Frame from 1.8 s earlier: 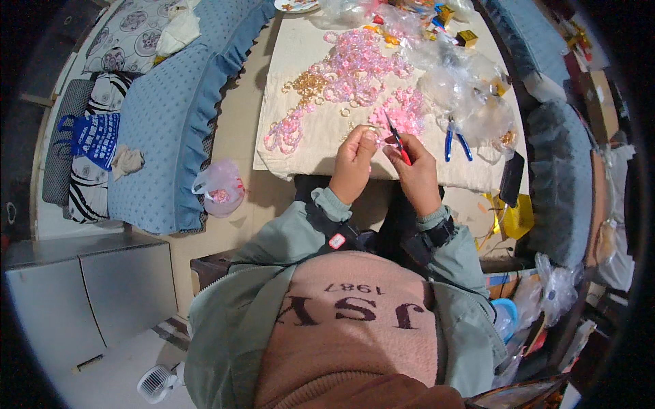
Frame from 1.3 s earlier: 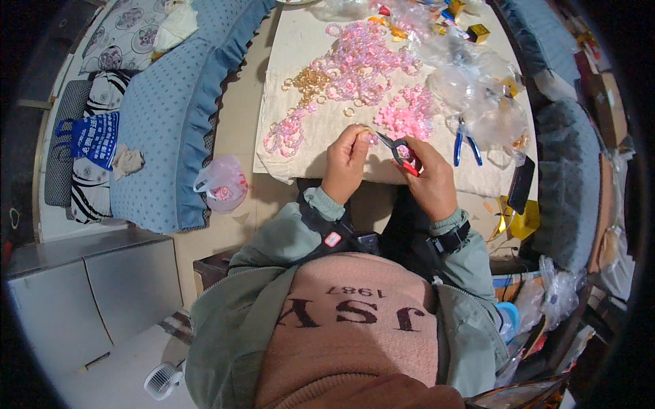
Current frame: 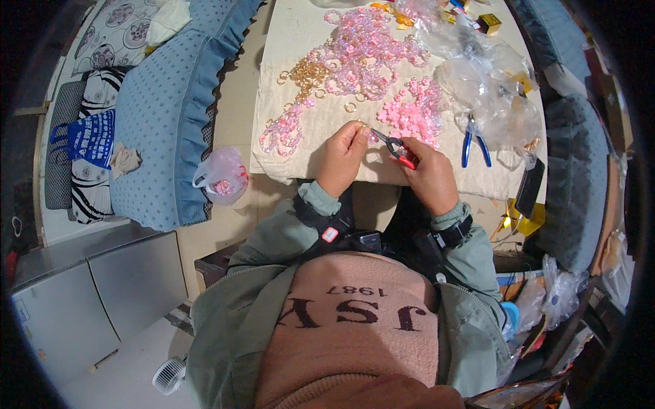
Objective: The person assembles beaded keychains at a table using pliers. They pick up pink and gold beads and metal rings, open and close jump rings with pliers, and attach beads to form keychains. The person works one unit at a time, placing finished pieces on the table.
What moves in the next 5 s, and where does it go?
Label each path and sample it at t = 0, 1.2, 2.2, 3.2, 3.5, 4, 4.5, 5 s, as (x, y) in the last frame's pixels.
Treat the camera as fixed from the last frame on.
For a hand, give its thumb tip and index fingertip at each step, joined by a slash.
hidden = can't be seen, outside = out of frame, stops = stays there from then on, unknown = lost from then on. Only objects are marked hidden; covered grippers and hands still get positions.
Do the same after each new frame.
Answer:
red-handled pliers: (395, 147) (399, 152) (402, 158) (404, 157) (411, 120) (446, 115) (438, 124) (439, 131)
pink beaded keychain with gold ring: (372, 138) (370, 154) (373, 164) (384, 151) (385, 128) (362, 144) stops
gold jump-ring opener band: hidden hidden hidden hidden hidden (349, 107) (348, 117) (327, 164)
left hand: (367, 130)/(371, 136) (363, 128)/(380, 129) (372, 136)/(382, 138) (378, 145)/(380, 141) (372, 111)/(380, 115) (351, 118)/(357, 115) (355, 127)/(352, 122) (321, 137)/(327, 138)
right hand: (400, 160)/(404, 142) (390, 163)/(392, 152) (394, 170)/(392, 161) (395, 171)/(393, 163) (399, 132)/(399, 124) (440, 132)/(455, 102) (448, 142)/(460, 122) (437, 167)/(436, 151)

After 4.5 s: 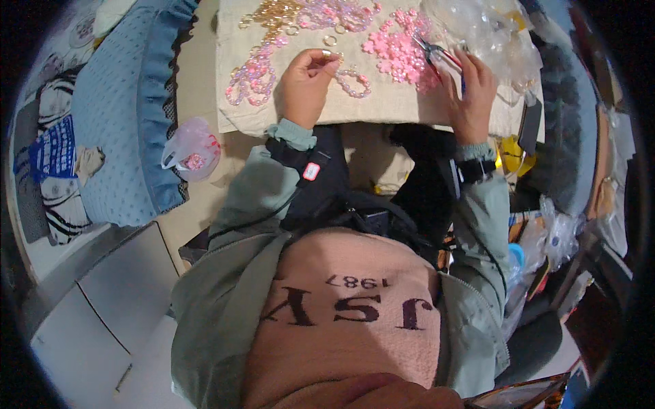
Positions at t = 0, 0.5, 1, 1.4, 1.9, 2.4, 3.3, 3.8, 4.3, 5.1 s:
gold jump-ring opener band: (326, 53) (316, 98) (283, 285) outside hidden hidden hidden hidden (316, 113) (351, 89)
left hand: (336, 63)/(332, 58) (299, 76)/(306, 77) (264, 306)/(327, 271) outside (283, 152)/(283, 151) (313, 145)/(313, 145) (317, 149)/(314, 149) (320, 136)/(317, 134) (336, 130)/(331, 110) (315, 74)/(340, 52)
right hand: (445, 74)/(457, 52) (438, 100)/(436, 82) (435, 102)/(431, 92) (421, 110)/(415, 102) (381, 107)/(378, 100) (389, 111)/(389, 108) (408, 135)/(416, 135) (377, 115)/(372, 107) (361, 119)/(357, 104) (380, 74)/(379, 65)

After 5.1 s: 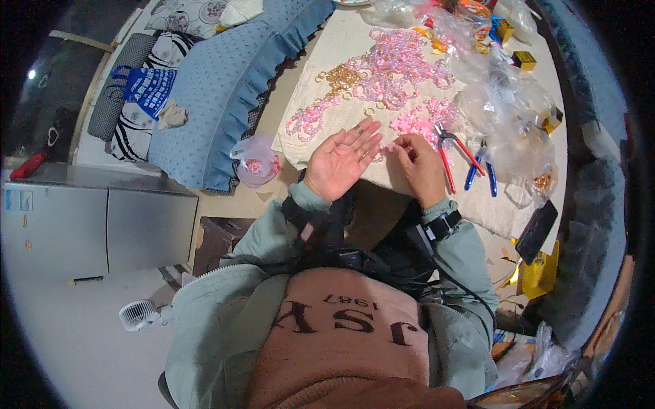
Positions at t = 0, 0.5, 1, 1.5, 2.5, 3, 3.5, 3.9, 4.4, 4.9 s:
gold jump-ring opener band: (364, 151) (384, 142) (386, 160) (391, 161) (388, 157) (397, 158) (390, 163) (388, 164) stops
left hand: (344, 131)/(370, 122) (366, 139)/(394, 142) (366, 159)/(378, 152) (379, 167)/(383, 147) (382, 166)/(381, 133) (381, 164)/(383, 140) (385, 166)/(388, 153) (384, 168)/(383, 155) (385, 172)/(387, 162) (385, 174)/(395, 166)
right hand: (398, 149)/(401, 142) (383, 152)/(389, 130) (381, 171)/(390, 153) (385, 172)/(392, 152) (391, 167)/(394, 162) (402, 160)/(397, 159) (393, 167)/(393, 163) (387, 170)/(392, 162) (393, 168)/(396, 155) (379, 174)/(385, 155)

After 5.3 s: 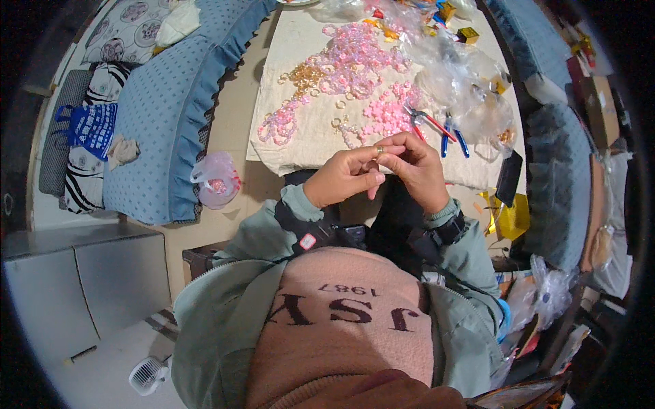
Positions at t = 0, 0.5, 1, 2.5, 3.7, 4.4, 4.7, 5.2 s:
red-handled pliers: (420, 118) (420, 118) (420, 118) (420, 118) (392, 129) (347, 123) (345, 125) (343, 128)
pink beaded keychain with gold ring: (349, 133) (349, 133) (349, 133) (349, 133) (351, 131) (321, 137) stops
gold jump-ring opener band: (380, 149) (379, 142) (384, 148) hidden hidden (316, 115) stops
left hand: (382, 176)/(397, 153) (353, 156)/(393, 138) (378, 174)/(399, 143) (335, 127)/(332, 119) (336, 125)/(332, 126) (325, 125)/(326, 121) (324, 129)/(326, 121) (323, 133)/(326, 121)
right hand: (380, 159)/(379, 145) (377, 152)/(375, 134) (382, 153)/(380, 146) (368, 131)/(368, 124) (402, 149)/(406, 120) (360, 126)/(353, 112) (359, 127)/(351, 114) (357, 129)/(349, 117)

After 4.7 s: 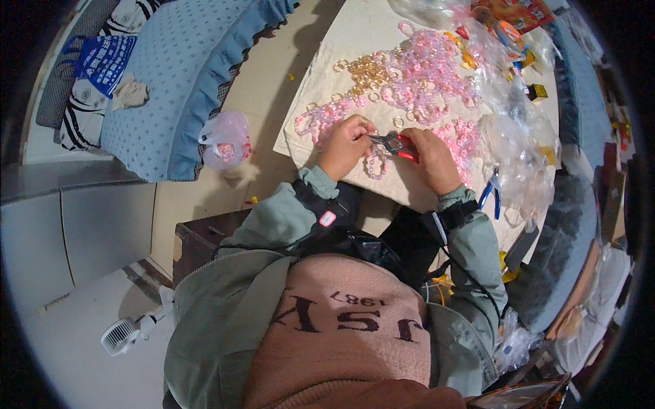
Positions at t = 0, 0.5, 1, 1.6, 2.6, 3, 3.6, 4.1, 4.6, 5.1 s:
red-handled pliers: (395, 145) (391, 148) (393, 150) (397, 147) (439, 127) (447, 148) (435, 177) (434, 185) (431, 180) (430, 179)
pink beaded keychain with gold ring: (375, 164) (375, 165) (375, 166) (376, 165) (419, 160) (415, 176) (410, 182) (409, 170) (407, 170) (408, 157)
gold jump-ring opener band: (365, 121) (364, 121) (362, 121) (363, 121) (390, 128) (402, 132) (396, 136) (392, 131) (389, 129) hidden
left hand: (369, 139)/(374, 131) (367, 142)/(374, 131) (369, 133)/(375, 132) (368, 135)/(375, 134) (417, 148)/(415, 144) (415, 145)/(413, 144) (407, 146)/(408, 145) (403, 149)/(405, 141) (404, 145)/(400, 141) (401, 135)/(397, 133)
right hand: (408, 151)/(406, 136) (405, 152)/(402, 137) (406, 157)/(403, 139) (409, 155)/(408, 137) (422, 141)/(423, 131) (430, 156)/(441, 135) (426, 193)/(442, 159) (423, 198)/(431, 168) (424, 197)/(426, 174) (427, 196)/(424, 177)

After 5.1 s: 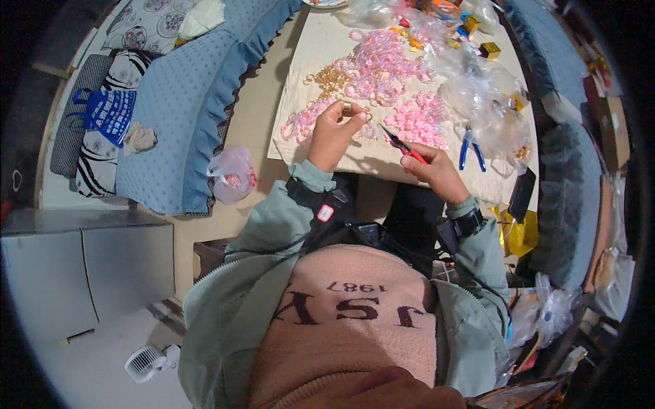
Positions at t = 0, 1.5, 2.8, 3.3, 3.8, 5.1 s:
red-handled pliers: (400, 145) (401, 148) (406, 161) (409, 163) (412, 156) (412, 149)
pink beaded keychain with gold ring: (368, 127) (377, 144) (375, 152) (375, 150) (378, 151) (366, 160)
left hand: (364, 116)/(361, 116) (378, 129)/(378, 121) (379, 145)/(378, 140) (379, 135)/(379, 135) (389, 133)/(397, 131) (381, 135)/(382, 143)
right hand: (401, 160)/(398, 149) (401, 161)/(395, 152) (402, 174)/(403, 155) (410, 175)/(415, 153) (415, 171)/(420, 146) (424, 163)/(416, 130)

